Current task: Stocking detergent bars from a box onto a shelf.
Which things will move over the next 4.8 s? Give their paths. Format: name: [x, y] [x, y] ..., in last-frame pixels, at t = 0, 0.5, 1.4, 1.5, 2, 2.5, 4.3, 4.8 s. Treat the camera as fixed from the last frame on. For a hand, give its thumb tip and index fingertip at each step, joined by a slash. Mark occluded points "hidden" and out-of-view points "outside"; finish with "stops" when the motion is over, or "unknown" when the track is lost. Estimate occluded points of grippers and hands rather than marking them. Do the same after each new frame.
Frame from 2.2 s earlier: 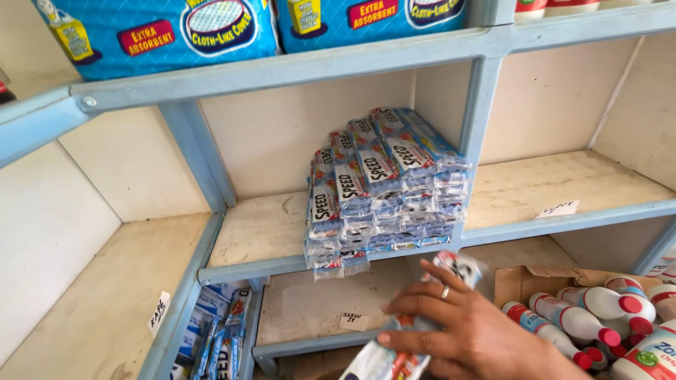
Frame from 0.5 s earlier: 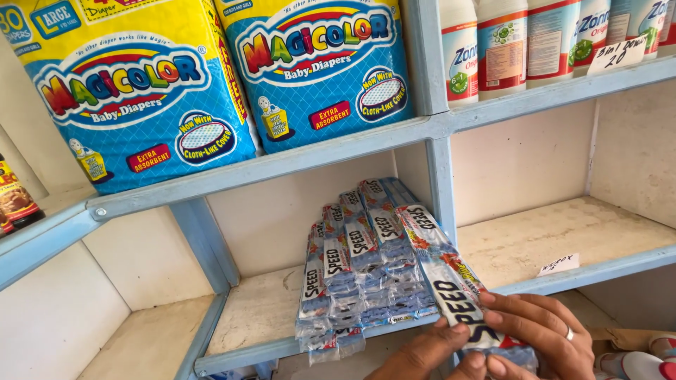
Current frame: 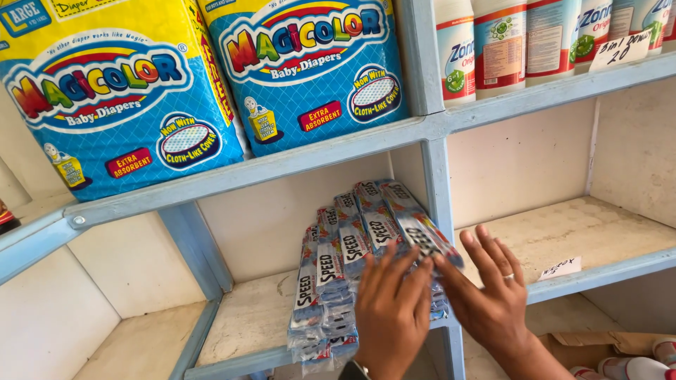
Speed detergent bar pack: [414, 224] [404, 209] [408, 216] stops
Speed detergent bar pack: hidden hidden outside outside outside outside [414, 357] [424, 349]
left hand: [430, 278]/[428, 262] [416, 269]/[415, 236] outside outside outside outside unknown
right hand: [443, 275]/[438, 258] [418, 271]/[429, 229] outside outside outside outside [433, 368]/outside [432, 307]/[408, 329]

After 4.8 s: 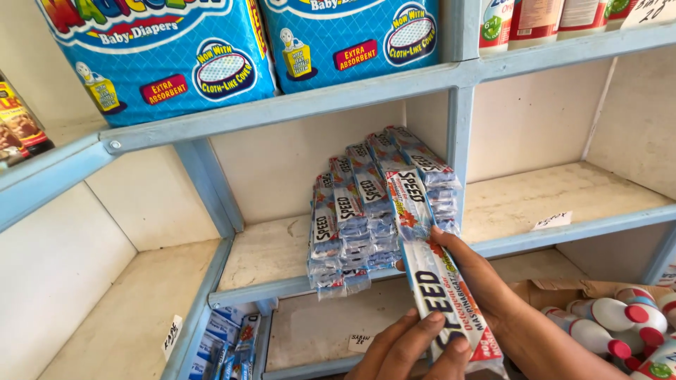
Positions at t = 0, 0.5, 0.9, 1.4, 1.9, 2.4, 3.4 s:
Speed detergent bar pack: [431, 259] [428, 201] [408, 156] [398, 148] [395, 157] [404, 175] [404, 175]
left hand: [462, 355]/[459, 340] [442, 271]/[447, 251] [409, 204]/[417, 187] [403, 184]/[403, 173] [392, 327]/[397, 319] outside outside
right hand: [436, 231]/[411, 250] [460, 216]/[428, 215] [457, 204]/[434, 199] [455, 214]/[448, 192] [390, 223]/[400, 188] [395, 294]/[401, 263] [397, 377]/[386, 343]

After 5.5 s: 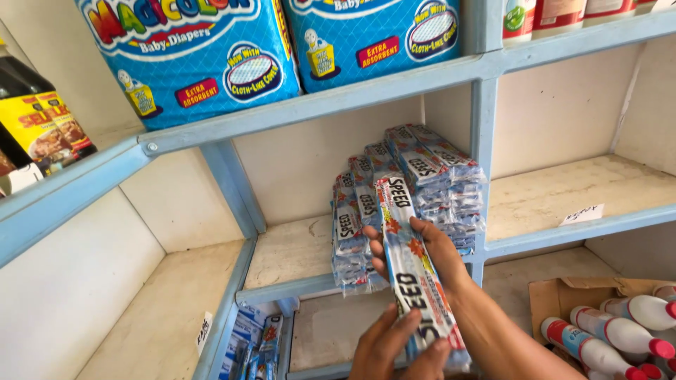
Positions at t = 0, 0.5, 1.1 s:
Speed detergent bar pack: [412, 264] [401, 181] [388, 157]
left hand: [452, 362]/[451, 350] [414, 234]/[415, 217] [404, 193]/[404, 179]
right hand: [408, 222]/[366, 228] [454, 230]/[433, 230] [407, 165]/[401, 146]

